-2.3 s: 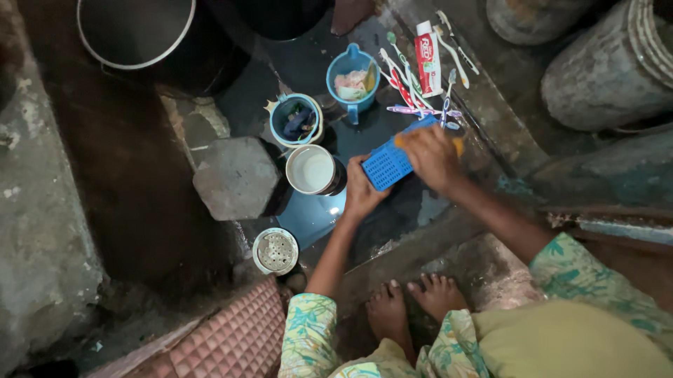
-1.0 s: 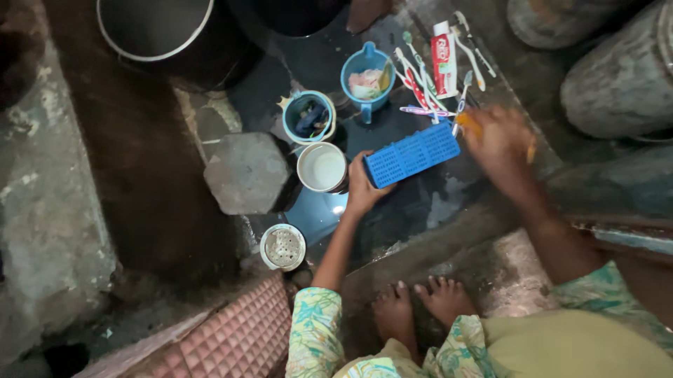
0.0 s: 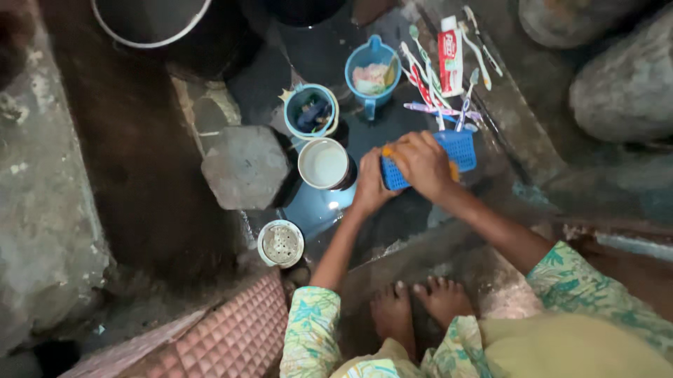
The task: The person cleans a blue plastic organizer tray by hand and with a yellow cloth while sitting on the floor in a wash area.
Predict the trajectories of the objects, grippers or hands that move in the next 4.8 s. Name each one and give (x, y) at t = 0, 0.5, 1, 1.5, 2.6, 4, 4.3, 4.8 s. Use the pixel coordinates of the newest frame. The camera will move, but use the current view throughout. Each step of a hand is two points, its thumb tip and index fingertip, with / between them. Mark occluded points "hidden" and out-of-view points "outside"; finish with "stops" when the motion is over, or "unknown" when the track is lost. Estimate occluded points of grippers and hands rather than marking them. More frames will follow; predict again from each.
blue plastic organizer tray: (428, 160) (428, 156) (428, 156) (429, 154) (427, 167) (413, 184) stops
yellow-orange cloth: (410, 160) (400, 152) (401, 156) (415, 157) (411, 157) (403, 174) (410, 160) (414, 162)
left hand: (402, 185)/(383, 146) (401, 181)/(384, 144) (399, 183)/(382, 143) (400, 182)/(387, 143) (391, 180)/(398, 137) (392, 187)/(385, 152) stops
right hand: (395, 156)/(392, 144) (398, 160)/(397, 152) (399, 160)/(401, 154) (404, 160)/(404, 153) (406, 164)/(404, 151) (399, 177)/(393, 169) (404, 160)/(399, 154) (398, 161)/(395, 153)

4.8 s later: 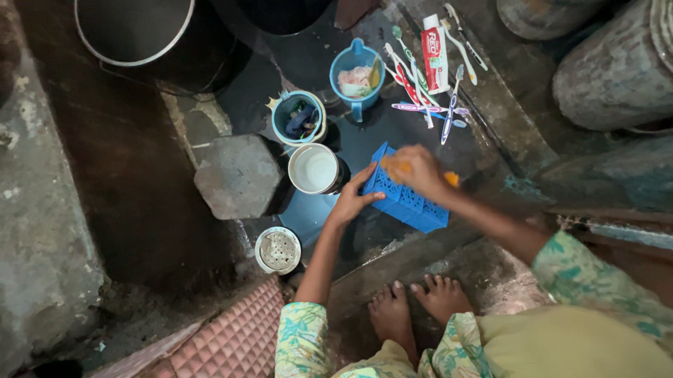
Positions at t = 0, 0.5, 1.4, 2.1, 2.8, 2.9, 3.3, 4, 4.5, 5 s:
blue plastic organizer tray: (405, 191) (400, 189) (406, 180) (392, 160) (398, 165) (398, 162) (400, 164) (393, 159) (374, 164) (401, 167)
yellow-orange cloth: (407, 169) (402, 192) (430, 167) (422, 155) (417, 169) (425, 152) (416, 180) (397, 171) (392, 119) (316, 149)
left hand: (384, 199)/(376, 165) (381, 200)/(375, 165) (393, 185)/(372, 158) (396, 189)/(364, 153) (396, 192)/(366, 158) (397, 191)/(366, 158) (394, 195)/(369, 157) (390, 193)/(365, 162) (379, 194)/(343, 174) (396, 197)/(369, 165)
right hand: (391, 169)/(388, 161) (385, 190)/(380, 184) (415, 145)/(413, 141) (392, 164)/(387, 154) (384, 175)/(380, 168) (394, 153)/(390, 145) (388, 185)/(381, 178) (396, 174)/(386, 177) (364, 140)/(371, 132) (308, 149)/(298, 133)

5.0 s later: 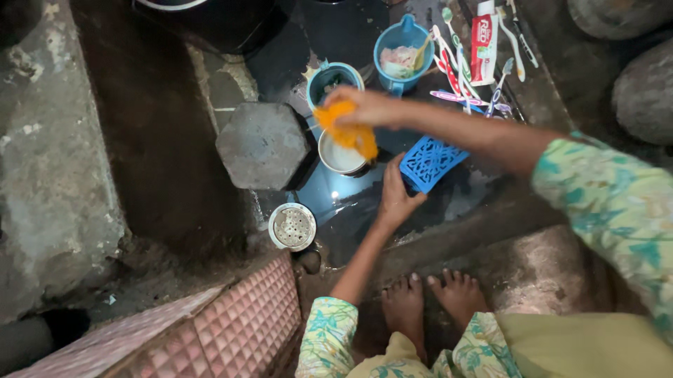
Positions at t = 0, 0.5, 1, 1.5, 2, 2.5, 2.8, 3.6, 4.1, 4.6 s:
blue plastic organizer tray: (434, 160) (434, 154) (432, 156) (427, 149) (429, 153) (430, 148) (426, 152) (426, 149) (431, 149) (431, 147)
yellow-orange cloth: (348, 128) (351, 159) (377, 138) (441, 139) (433, 146) (418, 167) (449, 143) (439, 165) (440, 162) (433, 174)
left hand: (424, 190)/(401, 153) (422, 192)/(397, 152) (421, 187)/(399, 150) (419, 183)/(396, 147) (421, 184)/(398, 152) (419, 185)/(395, 151) (419, 184)/(397, 151) (415, 184)/(393, 152) (422, 190)/(419, 146) (424, 190)/(423, 143)
right hand: (341, 127)/(331, 108) (369, 174)/(337, 155) (388, 141)/(367, 132) (428, 169)/(436, 126) (432, 156)/(424, 144) (424, 175)/(415, 162) (450, 151)/(446, 141) (442, 175)/(436, 160) (443, 170)/(438, 158) (437, 183)/(430, 169)

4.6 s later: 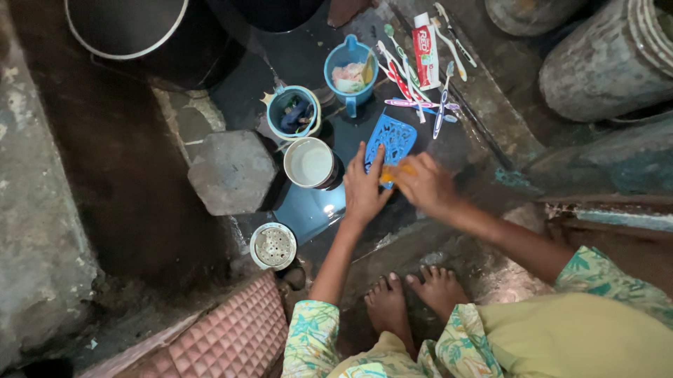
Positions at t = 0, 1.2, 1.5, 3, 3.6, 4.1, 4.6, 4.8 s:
blue plastic organizer tray: (389, 148) (392, 152) (392, 152) (406, 145) (406, 152) (405, 149) (395, 141) (404, 162)
yellow-orange cloth: (394, 172) (421, 158) (429, 172) (460, 163) (447, 173) (443, 175) (452, 168) (456, 158)
left hand: (390, 189)/(380, 145) (393, 189)/(370, 149) (393, 189)/(372, 150) (381, 185)/(359, 151) (391, 188)/(356, 146) (387, 185)/(372, 141) (385, 168)/(392, 155) (385, 165)/(387, 155)
right hand: (399, 180)/(390, 168) (407, 164)/(395, 139) (414, 178)/(396, 137) (450, 144)/(450, 124) (438, 154)/(438, 144) (437, 162)/(435, 149) (450, 151)/(454, 129) (459, 137)/(458, 127)

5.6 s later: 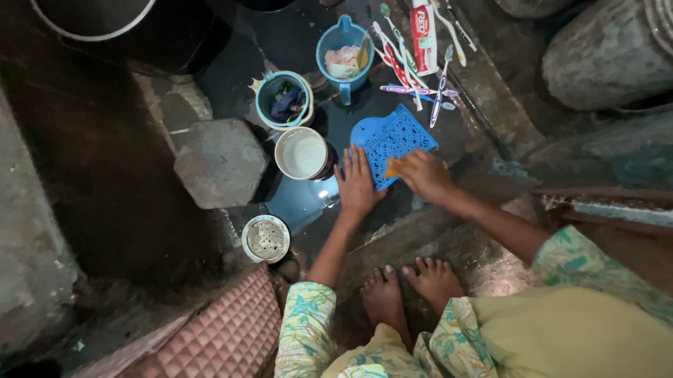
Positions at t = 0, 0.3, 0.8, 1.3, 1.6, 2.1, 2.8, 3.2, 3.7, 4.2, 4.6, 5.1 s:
yellow-orange cloth: (399, 167) (393, 157) (402, 177) (359, 148) (363, 154) (354, 154) (352, 155) (359, 155) (365, 162) (355, 147) (358, 155) (367, 167)
left hand: (386, 192)/(358, 147) (381, 190)/(360, 145) (379, 190)/(362, 144) (372, 189)/(338, 156) (377, 192)/(341, 152) (375, 193)/(340, 150) (371, 189)/(338, 155) (366, 187)/(347, 162) (340, 160)/(339, 151) (349, 165)/(336, 149) (355, 170)/(336, 150) (355, 171)/(336, 150)
right hand: (399, 175)/(389, 163) (394, 163)/(385, 155) (408, 177)/(404, 169) (357, 163)/(353, 138) (369, 192)/(360, 162) (360, 162)/(348, 144) (356, 158)/(348, 151) (364, 163)/(355, 159) (366, 188)/(363, 176) (353, 163)/(350, 157) (367, 163)/(354, 154) (375, 179)/(366, 172)

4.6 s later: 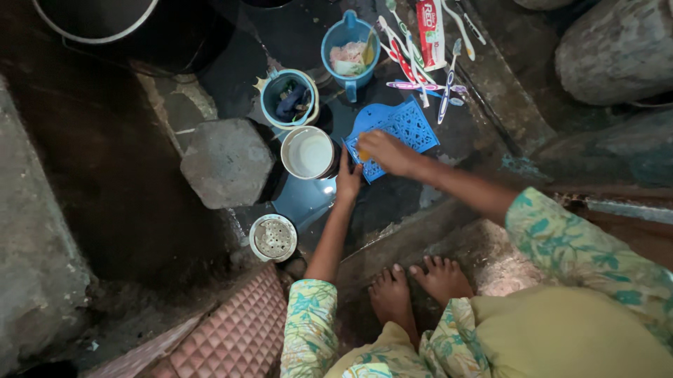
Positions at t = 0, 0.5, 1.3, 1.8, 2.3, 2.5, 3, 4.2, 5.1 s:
yellow-orange cloth: (365, 151) (374, 163) (370, 154) (378, 169) (376, 168) (403, 183) (389, 132) (391, 138) (388, 132)
left hand: (362, 166)/(343, 146) (362, 167)/(343, 146) (360, 162)/(342, 141) (360, 161)/(341, 139) (361, 162)/(343, 139) (363, 162)/(341, 140) (391, 174)/(372, 134) (383, 169)/(371, 131) (382, 169)/(370, 132)
right hand: (374, 158)/(360, 150) (382, 175)/(373, 168) (374, 156)/(367, 151) (385, 179)/(375, 170) (381, 174)/(374, 167) (391, 179)/(387, 173) (386, 144)/(383, 137) (390, 146)/(388, 141) (384, 141)/(387, 137)

